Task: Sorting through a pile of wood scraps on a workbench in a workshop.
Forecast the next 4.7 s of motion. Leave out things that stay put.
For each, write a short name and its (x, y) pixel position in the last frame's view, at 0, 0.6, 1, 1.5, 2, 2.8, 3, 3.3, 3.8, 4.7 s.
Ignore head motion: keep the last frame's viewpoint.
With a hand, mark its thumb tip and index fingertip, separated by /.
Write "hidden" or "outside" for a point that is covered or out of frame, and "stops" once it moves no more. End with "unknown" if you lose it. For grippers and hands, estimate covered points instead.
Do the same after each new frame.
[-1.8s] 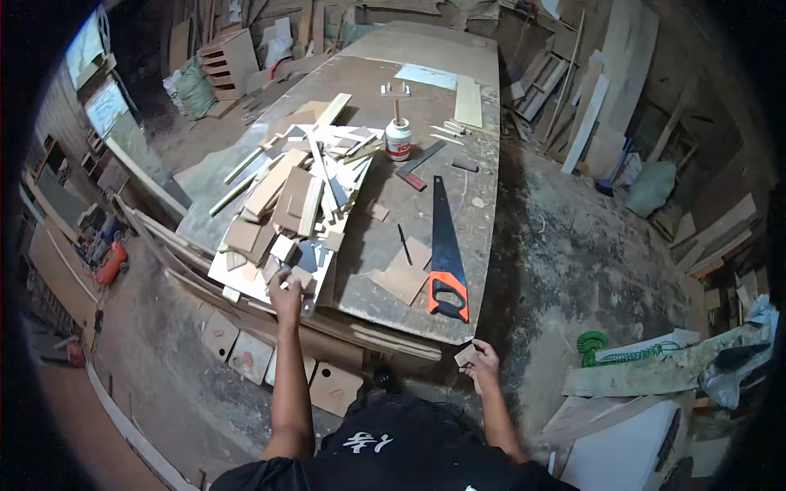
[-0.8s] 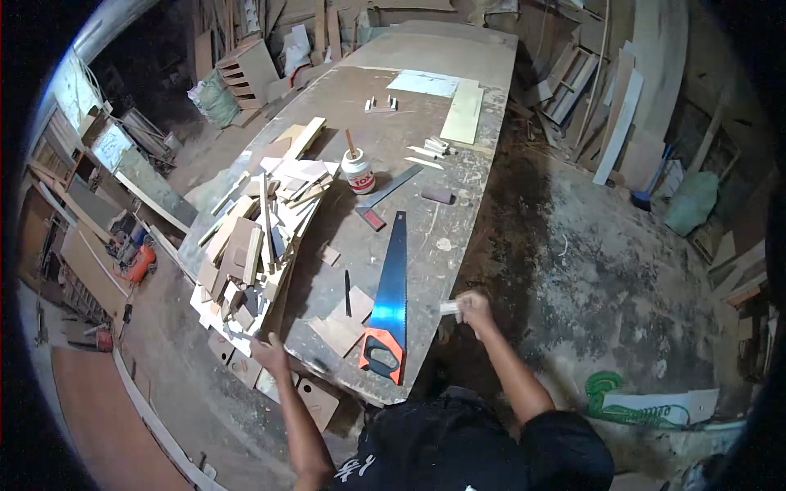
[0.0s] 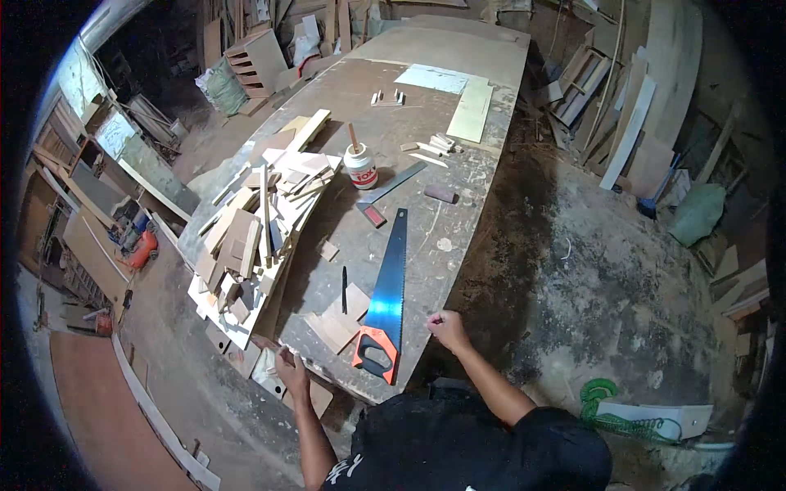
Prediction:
small square wood piece: (239, 311) (239, 311) (239, 311) (239, 311) (239, 311) (239, 311) (239, 311) (244, 280) (285, 295) (344, 254)
small brown plywood square: hidden hidden hidden hidden hidden (364, 321) (389, 321) (407, 326) (386, 278) (412, 154)
left hand: (293, 356)/(285, 349) (275, 309)/(271, 303) (278, 283)/(279, 282) (276, 268)/(268, 268) (246, 257)/(235, 250) (353, 319)/(353, 312) (344, 317)/(336, 304) (278, 295)/(261, 282) (330, 304)/(319, 289) (310, 242)/(302, 229)
right hand: (426, 322)/(428, 323) (397, 333)/(399, 334) (397, 317)/(398, 317) (399, 318)/(400, 317) (404, 319)/(405, 318) (376, 320)/(374, 313) (379, 322)/(374, 316) (395, 316)/(393, 315) (367, 281)/(368, 266) (377, 267)/(380, 238)

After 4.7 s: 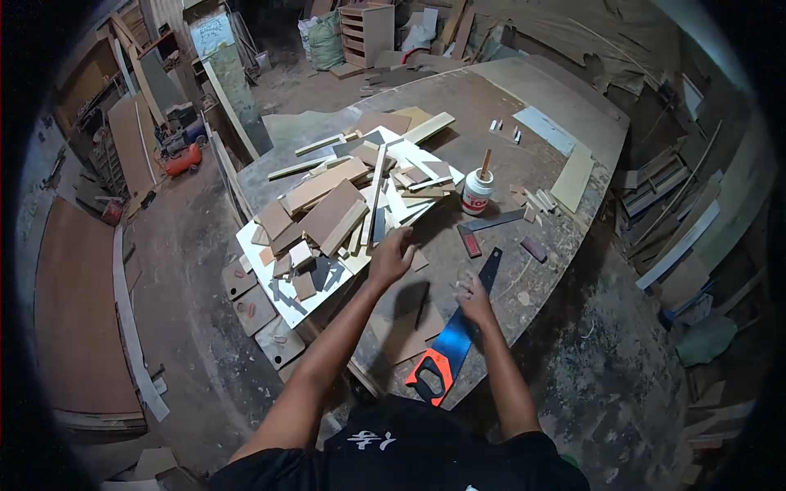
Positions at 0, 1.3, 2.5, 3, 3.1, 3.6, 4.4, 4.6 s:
small tan wood square: hidden (470, 269) (509, 226) stops
left hand: (411, 247)/(409, 231) (418, 179)/(411, 176) (429, 220)/(426, 205) (399, 186)/(399, 183) (398, 189)/(398, 187) (377, 293)/(374, 279) (309, 260)/(293, 238) (325, 231)/(308, 213)
right hand: (456, 295)/(469, 268) (472, 280)/(477, 259) (515, 234)/(511, 231) (482, 258)/(479, 251) (477, 271)/(475, 264) (455, 315)/(455, 314) (382, 311)/(383, 305) (370, 302)/(373, 293)

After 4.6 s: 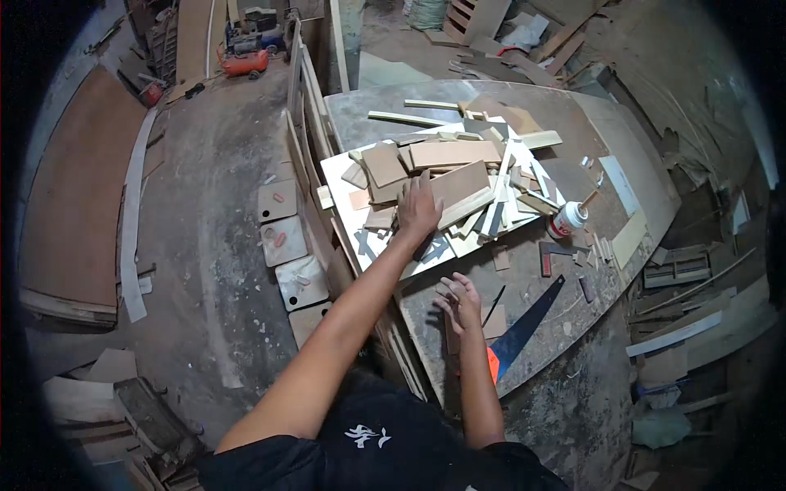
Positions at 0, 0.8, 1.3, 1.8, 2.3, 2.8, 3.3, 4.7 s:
brown rectangular plywood board: (461, 183) (470, 196) (485, 194) (465, 205) (461, 186) (456, 182) (460, 182) (455, 192)
short pale wood plank: (467, 206) (477, 208) (477, 214) (476, 220) (466, 210) (463, 196) (461, 198) (454, 216)
small pale wood stick: hidden hidden hidden hidden hidden (445, 231) (458, 250) (495, 266)
left hand: (438, 200)/(428, 175) (453, 217)/(452, 206) (449, 235)/(451, 229) (459, 227)/(458, 218) (440, 201)/(437, 185) (441, 211)/(433, 204) (432, 188)/(429, 189) (424, 213)/(425, 203)
right hand: (454, 286)/(455, 276) (470, 263)/(474, 256) (443, 185)/(453, 180) (476, 174)/(478, 166) (520, 246)/(518, 247) (443, 240)/(452, 231) (461, 257)/(466, 257) (503, 251)/(499, 249)

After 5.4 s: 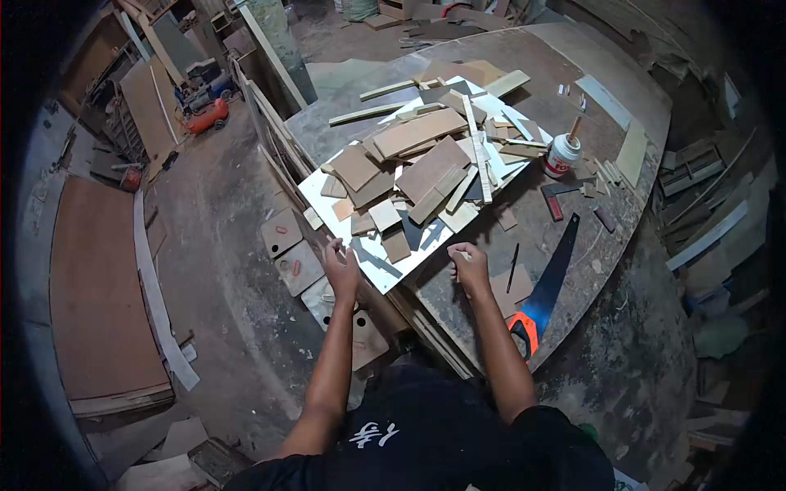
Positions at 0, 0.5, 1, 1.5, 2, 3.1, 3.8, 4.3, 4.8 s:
brown rectangular plywood board: (431, 169) (431, 169) (431, 169) (431, 169) (450, 171) (450, 164) (484, 181) (464, 181) (458, 180)
short pale wood plank: (438, 194) (438, 194) (438, 194) (438, 194) (452, 186) (447, 184) (493, 204) (514, 237) (517, 242)
small pale wood stick: (464, 257) (464, 254) (463, 252) (462, 250) (476, 266) (473, 230) hidden hidden (527, 260)
left hand: (348, 250)/(340, 242) (357, 263)/(347, 250) (374, 266)/(359, 250) (412, 213)/(395, 184) (442, 205)/(425, 177) (426, 190)/(429, 180) (469, 221)/(464, 209) (445, 205)/(449, 205) (437, 198)/(440, 197)
right hand: (451, 252)/(450, 253) (429, 256)/(435, 231) (429, 269)/(428, 246) (447, 247)/(452, 243) (458, 262)/(461, 258) (457, 225)/(459, 222) (477, 220)/(483, 229) (524, 245)/(509, 239) (515, 249)/(513, 254)

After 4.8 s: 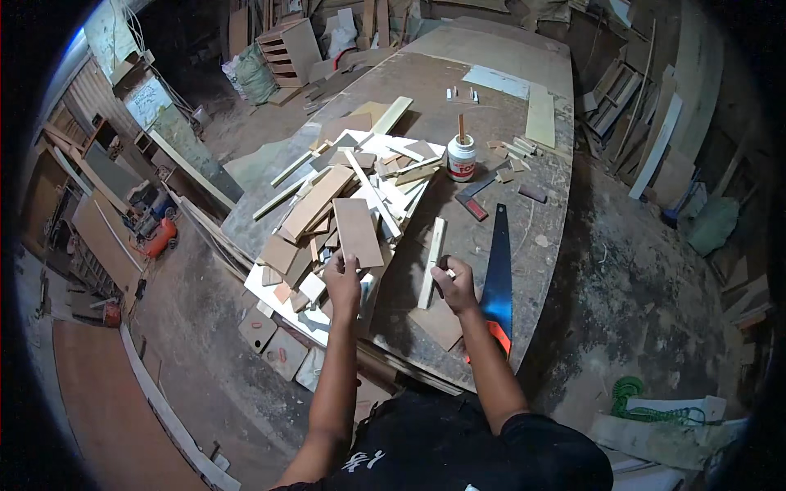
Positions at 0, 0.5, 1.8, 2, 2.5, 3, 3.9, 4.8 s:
brown rectangular plywood board: (357, 232) (343, 227) stops
short pale wood plank: (431, 263) (428, 263) (405, 261) (419, 292) (438, 304) (418, 306) (358, 233) (355, 240)
small pale wood stick: (450, 274) hidden (434, 284) (443, 294) (467, 318) (473, 321) (482, 326) (523, 260)
left hand: (348, 255)/(351, 253) (334, 248)/(332, 242) (387, 275)/(392, 281) (395, 274)/(391, 299) (410, 288)/(417, 307) (398, 321)/(393, 311) (353, 250)/(342, 251) (405, 325)/(393, 316)
right hand: (431, 270)/(435, 274) (422, 280)/(442, 276) (419, 279)/(425, 288) (442, 283)/(445, 291) (465, 292)/(460, 299) (436, 311)/(435, 295) (479, 321)/(474, 316) (527, 265)/(518, 256)

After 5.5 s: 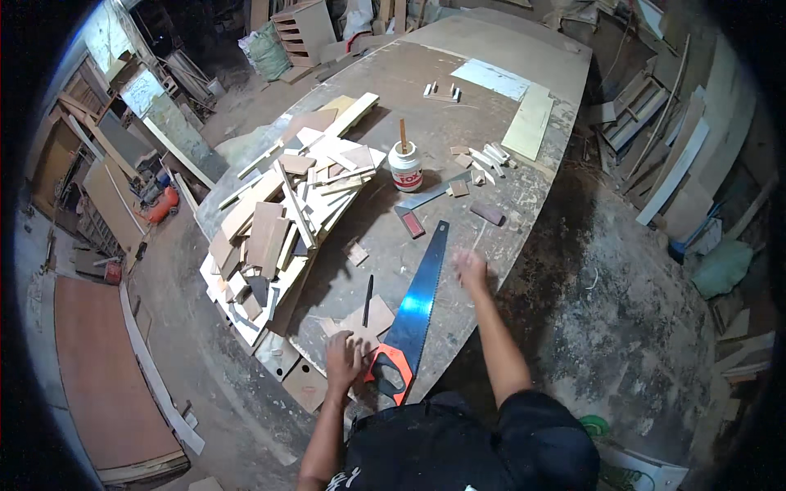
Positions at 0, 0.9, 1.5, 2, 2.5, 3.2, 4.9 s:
left hand: (358, 345)/(352, 333) (328, 368)/(323, 355) (265, 399)/(263, 391) (259, 425)/(261, 421) (231, 409)/(233, 404) (181, 344)/(183, 339) (204, 296)/(208, 292)
right hand: (459, 256)/(458, 254) (423, 355)/(425, 357) (351, 420)/(354, 424) (342, 474)/(342, 475) (326, 481)/(328, 481) (262, 427)/(260, 425) (226, 369)/(235, 368)

